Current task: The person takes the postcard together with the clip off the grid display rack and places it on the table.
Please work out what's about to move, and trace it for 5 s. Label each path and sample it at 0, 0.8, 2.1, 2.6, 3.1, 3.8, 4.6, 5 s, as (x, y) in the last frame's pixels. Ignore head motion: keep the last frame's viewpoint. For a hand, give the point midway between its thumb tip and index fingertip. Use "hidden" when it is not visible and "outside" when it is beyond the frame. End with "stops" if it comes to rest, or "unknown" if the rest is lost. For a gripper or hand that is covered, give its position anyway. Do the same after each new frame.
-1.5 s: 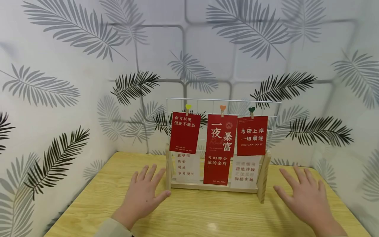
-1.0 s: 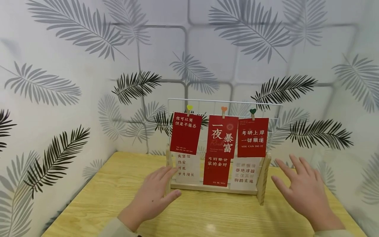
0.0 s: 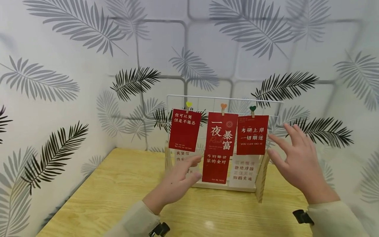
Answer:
left hand: (203, 160) (223, 147) (233, 142) (235, 141) (237, 136) stops
right hand: (264, 140) (258, 126) (251, 110) (248, 108) (249, 107) (251, 107) (251, 109) (252, 110)

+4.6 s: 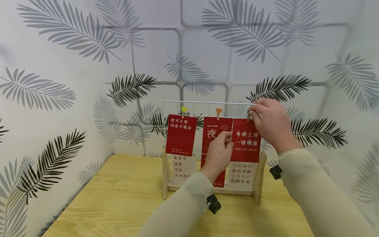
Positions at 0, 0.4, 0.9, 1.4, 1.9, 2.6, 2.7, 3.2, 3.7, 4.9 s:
red postcard reading 考研上岸 / YOU CAN DO IT: (246, 140) (246, 141) (246, 141) (246, 145) (245, 152) (242, 165) (242, 166) (241, 175) (242, 186) (242, 198)
dark green heart clip: (249, 115) (250, 116) (251, 114) (253, 120) (257, 133) (262, 151) (263, 153) (270, 164) (274, 173) (275, 187)
left hand: (232, 136) (231, 136) (231, 137) (230, 140) (230, 146) (226, 158) (225, 159) (226, 168) (228, 177) (229, 189)
right hand: (246, 112) (247, 113) (249, 111) (253, 116) (257, 127) (262, 145) (263, 147) (267, 156) (270, 165) (271, 177)

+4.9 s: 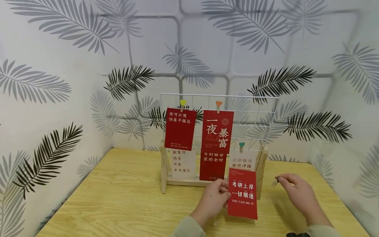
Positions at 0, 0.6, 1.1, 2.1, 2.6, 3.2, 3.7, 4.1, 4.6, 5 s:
red postcard reading 考研上岸 / YOU CAN DO IT: (242, 193) (242, 199) (244, 205) (246, 209) stops
dark green heart clip: (275, 182) (272, 189) (269, 194) (270, 197) stops
left hand: (229, 184) (230, 189) (231, 193) (232, 197) (233, 201) (232, 200) (230, 194) (229, 188) (228, 182) (225, 177)
right hand: (271, 172) (267, 179) (265, 184) (266, 186) (267, 187) (265, 185) (265, 179) (265, 175) (265, 170) (265, 166)

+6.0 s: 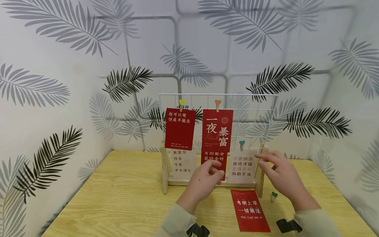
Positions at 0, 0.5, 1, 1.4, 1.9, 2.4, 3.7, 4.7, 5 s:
left hand: (221, 164) (214, 155) (207, 149) (204, 145) (204, 140) (203, 135) (205, 132) stops
right hand: (252, 155) (246, 146) (241, 136) (237, 128) (232, 113) (223, 104) (216, 104) stops

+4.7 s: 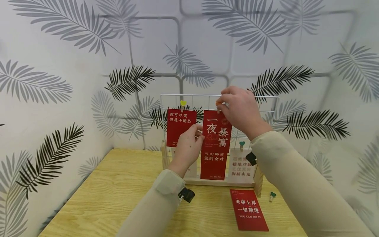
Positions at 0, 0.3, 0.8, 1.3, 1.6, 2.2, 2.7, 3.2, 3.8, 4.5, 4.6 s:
red postcard reading 一夜暴富: (217, 131) (217, 131) (217, 131) (217, 133) (218, 136) (217, 144) (214, 157) (215, 171) (216, 182) (217, 192) (217, 192)
orange heart clip: (219, 107) (218, 107) (219, 107) (223, 106) (227, 110) (238, 123) (249, 137) (261, 152) (268, 170) (274, 180) (276, 182)
left hand: (204, 130) (204, 131) (204, 131) (204, 133) (206, 135) (205, 144) (202, 154) (203, 166) (204, 176) (206, 185) (206, 185)
right hand: (216, 106) (217, 107) (218, 107) (221, 106) (226, 108) (236, 122) (247, 133) (258, 149) (264, 162) (268, 172) (269, 173)

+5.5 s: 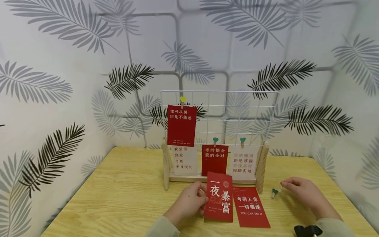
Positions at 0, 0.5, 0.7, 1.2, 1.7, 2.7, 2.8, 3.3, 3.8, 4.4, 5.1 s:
red postcard reading 一夜暴富: (219, 196) (219, 199) (219, 200) (220, 201) (221, 202) stops
left hand: (208, 189) (208, 192) (208, 192) (208, 194) (209, 195) (210, 194) (210, 194) (209, 193) (210, 190) (209, 184) (207, 181)
right hand: (274, 177) (275, 179) (274, 180) (275, 181) (274, 184) (274, 184) (275, 185) (275, 180) (276, 173) (271, 169) (261, 168)

